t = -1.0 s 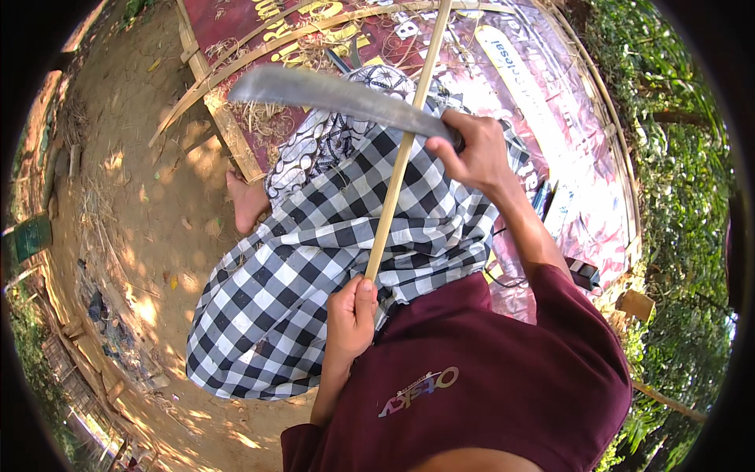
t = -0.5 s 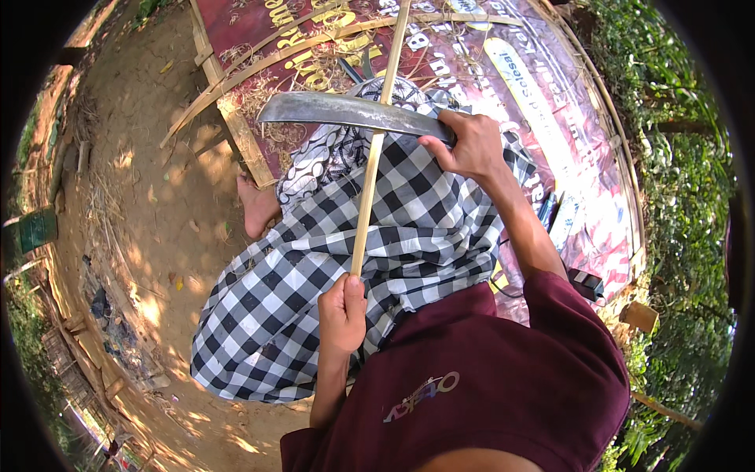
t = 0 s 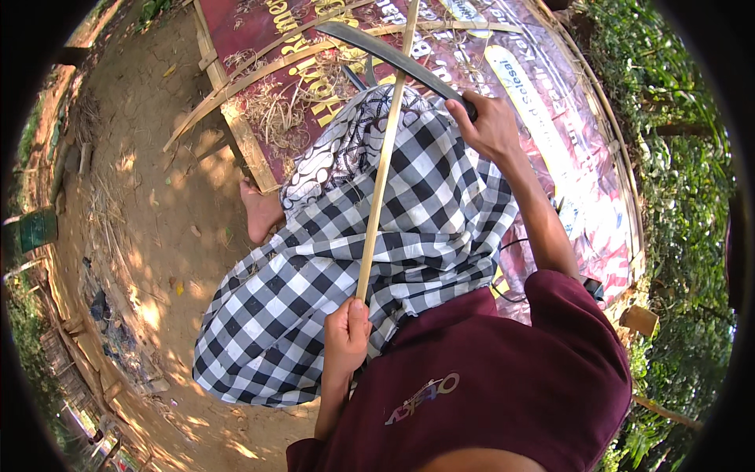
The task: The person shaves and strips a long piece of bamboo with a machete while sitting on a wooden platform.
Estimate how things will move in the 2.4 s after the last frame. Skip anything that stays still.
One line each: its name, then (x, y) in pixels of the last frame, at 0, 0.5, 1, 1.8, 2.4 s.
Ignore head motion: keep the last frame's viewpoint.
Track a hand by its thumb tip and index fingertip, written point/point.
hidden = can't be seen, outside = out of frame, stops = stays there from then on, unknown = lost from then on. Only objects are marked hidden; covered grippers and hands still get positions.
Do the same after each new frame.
steel machete: (401, 61) (340, 197) (382, 96) (350, 231) (401, 76)
left hand: (357, 299)/(365, 324) (362, 273)/(364, 301) (361, 287)/(365, 314) (362, 283)/(360, 306) (349, 298)/(348, 327)
right hand: (444, 102)/(466, 116) (392, 216)/(426, 191) (434, 132)/(462, 131) (396, 226)/(427, 190) (447, 117)/(461, 122)

